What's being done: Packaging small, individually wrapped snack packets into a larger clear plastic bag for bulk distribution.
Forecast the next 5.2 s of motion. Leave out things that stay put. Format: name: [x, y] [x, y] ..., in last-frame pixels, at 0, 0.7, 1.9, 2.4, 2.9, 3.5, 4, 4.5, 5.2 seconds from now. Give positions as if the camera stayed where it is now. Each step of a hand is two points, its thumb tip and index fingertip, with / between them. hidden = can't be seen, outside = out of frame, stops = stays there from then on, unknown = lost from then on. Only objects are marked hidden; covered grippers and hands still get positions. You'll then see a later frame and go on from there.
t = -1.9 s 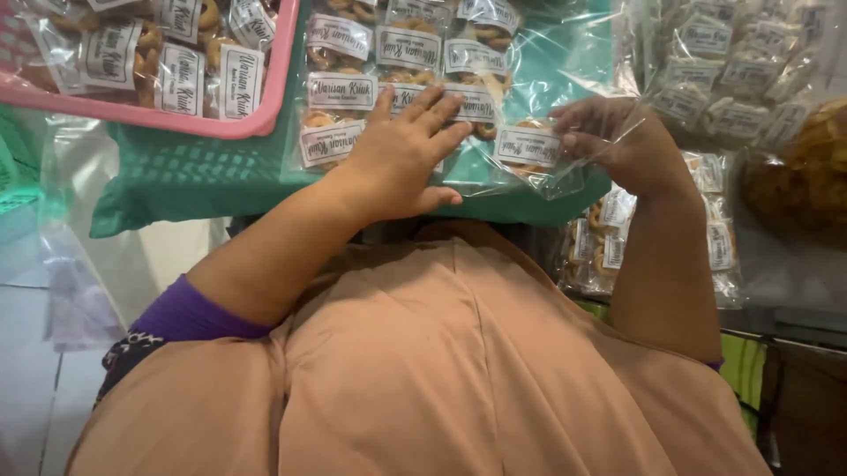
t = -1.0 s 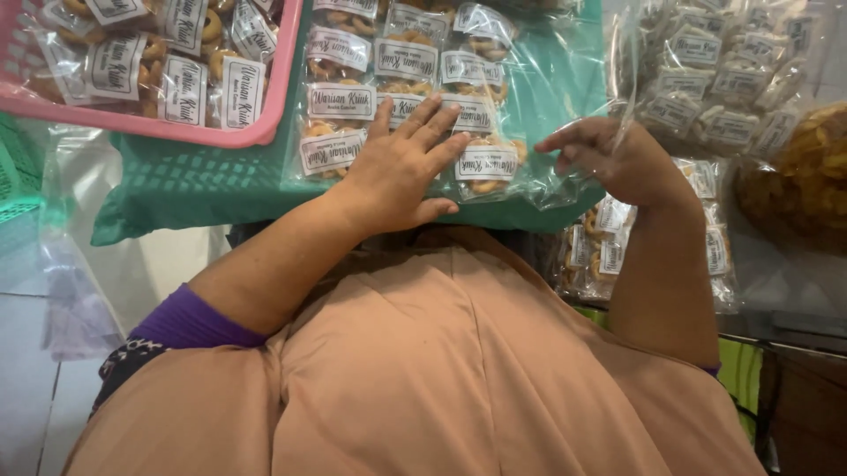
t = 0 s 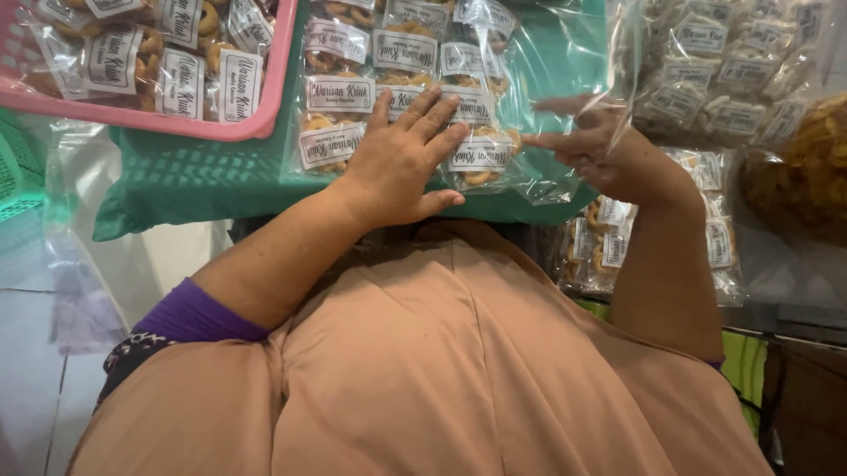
small labelled snack packet: [480, 156] [479, 162] hidden [479, 165] [479, 165] [479, 165] [557, 174] [607, 121] [624, 117]
clear bag filled with snack packets: [421, 74] [422, 74] [418, 81] [414, 83] [411, 89] [417, 98] [456, 135] [496, 125] [503, 124]
left hand: [461, 200]/[466, 126] [460, 200]/[467, 127] [479, 231]/[515, 159] [504, 196]/[524, 170] [543, 75]/[521, 64] [512, 34]/[538, 24] outside outside outside
right hand: [561, 149]/[527, 143] [552, 168]/[514, 162] [624, 162]/[639, 113] [537, 217]/[527, 158] [486, 244]/[487, 247] [515, 204]/[485, 213] [592, 184]/[577, 199] [657, 107]/[681, 113] [663, 110]/[664, 107]

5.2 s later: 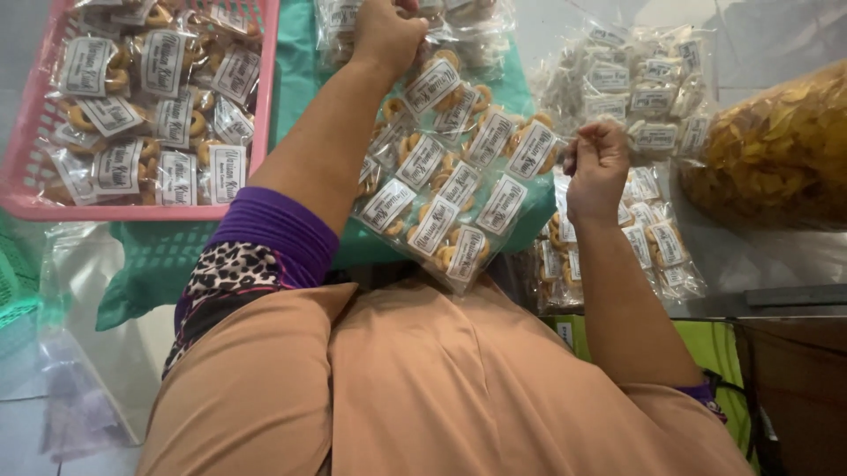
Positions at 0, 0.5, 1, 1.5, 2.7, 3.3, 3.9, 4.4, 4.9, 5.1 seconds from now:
small labelled snack packet: [532, 149] [533, 148] [535, 154] [539, 165] [525, 181] [516, 191] [507, 230] [519, 242] hidden hidden
clear bag filled with snack packets: [453, 169] [450, 165] [450, 167] [451, 170] [460, 183] [440, 184] [442, 195] [452, 210] outside outside
left hand: [420, 26]/[414, 13] [411, 33]/[429, 30] [421, 28]/[421, 32] [416, 21]/[411, 30] [462, 19]/[478, 19] [412, 257]/[408, 249] [417, 252]/[413, 251] [407, 241]/[400, 227] outside outside
right hand: [582, 138]/[580, 136] [569, 144]/[571, 126] [571, 144]/[571, 144] [582, 152]/[575, 159] [576, 184]/[566, 191] [520, 146]/[522, 132] [515, 182]/[502, 147] [536, 202]/[521, 148] outside outside

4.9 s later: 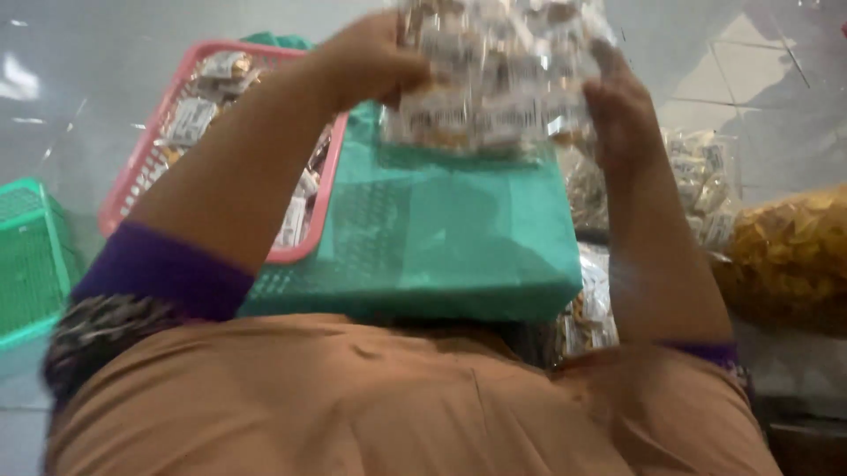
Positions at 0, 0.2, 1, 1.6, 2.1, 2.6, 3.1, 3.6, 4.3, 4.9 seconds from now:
clear bag filled with snack packets: [492, 63] [486, 21] [460, 31] [469, 61] stops
left hand: [426, 74]/[427, 66] [421, 22]/[421, 11] [430, 64]/[397, 14] [184, 85]/[185, 93] [171, 365]/[118, 374] [197, 372]/[156, 369] [215, 347]/[211, 348] [199, 361]/[195, 366] [207, 344]/[190, 349] [185, 356]/[183, 357]
right hand: [583, 80]/[588, 39] [561, 27]/outside [488, 59]/[499, 30] [415, 181]/[410, 176] stops

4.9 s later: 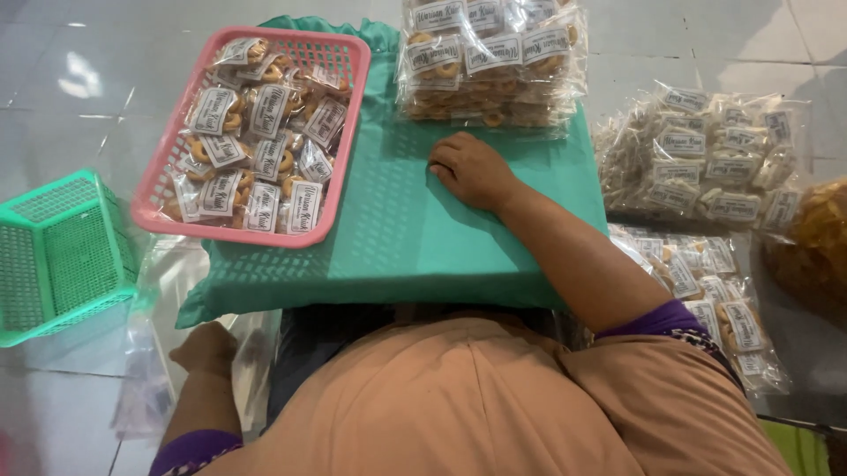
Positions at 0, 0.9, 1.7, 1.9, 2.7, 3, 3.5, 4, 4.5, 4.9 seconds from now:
empty clear plastic bag: hidden [177, 297] [196, 206] [394, 196] [660, 228] [622, 267] [564, 210] [508, 181] [479, 168] [474, 184]
clear plastic outer wrapper: [192, 324] [178, 299] [153, 256] [385, 210] [658, 222] [624, 261] [537, 209] [488, 181] [459, 168] [448, 172]
left hand: [222, 337]/[221, 338] [190, 312]/[188, 317] [89, 222]/[67, 238] [324, 180]/[324, 203] [435, 167]/[381, 94] [484, 199]/[467, 123] [420, 168]/[420, 168] [384, 148]/[384, 168] [354, 135]/[347, 167] [333, 128]/[316, 173]
right hand: [430, 167]/[434, 165] [430, 170]/[432, 164] [401, 314]/[405, 213] [499, 265]/[545, 162] [830, 178]/[807, 161] outside [845, 174]/[818, 139] [664, 128]/[669, 136] [631, 138]/[628, 141] [632, 142]/[630, 132]

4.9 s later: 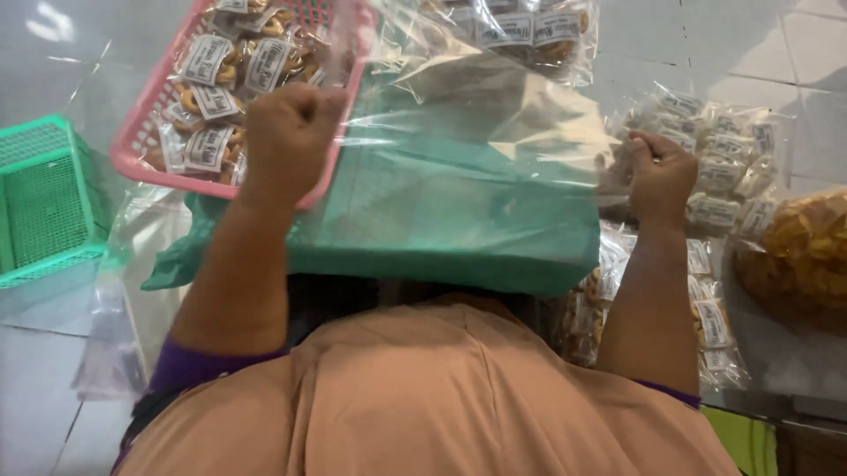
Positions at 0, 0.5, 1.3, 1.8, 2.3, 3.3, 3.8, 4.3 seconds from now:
empty clear plastic bag: [476, 165] [482, 184] [488, 190] [499, 224] [554, 242] [633, 176] [449, 198] [462, 189]
clear plastic outer wrapper: [450, 152] [240, 240] [188, 287] stops
left hand: [340, 90]/[318, 137] [61, 224]/[63, 250] [115, 300]/[99, 310] [448, 137]/[452, 146] [523, 233]/[562, 207] [482, 59]/[511, 45] [350, 160]/[383, 159] [492, 247]/[487, 210]
right hand: [633, 139]/[633, 129] [621, 147]/[614, 140] [628, 149]/[621, 142] [527, 278]/[501, 271] [523, 361]/[500, 346] outside [602, 226]/[584, 222] [531, 222]/[524, 239]

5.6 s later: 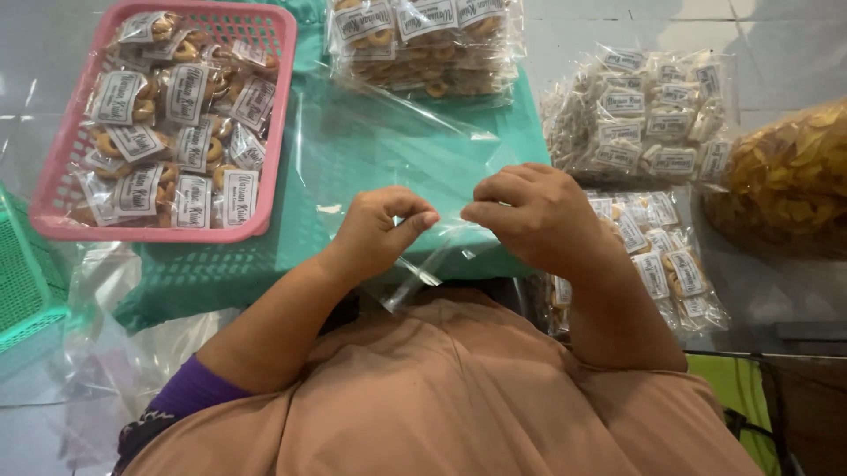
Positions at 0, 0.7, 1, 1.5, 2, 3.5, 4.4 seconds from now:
empty clear plastic bag: [404, 185] [412, 187] [423, 192] [419, 186] [435, 192] [634, 156] [542, 168]
left hand: [436, 217]/[435, 220] [416, 190]/[439, 183] [485, 240]/[495, 192] [556, 268]/[562, 227] [629, 311]/[630, 259] [447, 366]/[388, 238] [474, 266]/[481, 123]
right hand: [475, 201]/[474, 219] [446, 229]/[437, 215] [483, 247]/[462, 222] [450, 205]/[455, 139] [458, 176]/[437, 134] [600, 157]/[752, 72] [453, 219]/[522, 202]

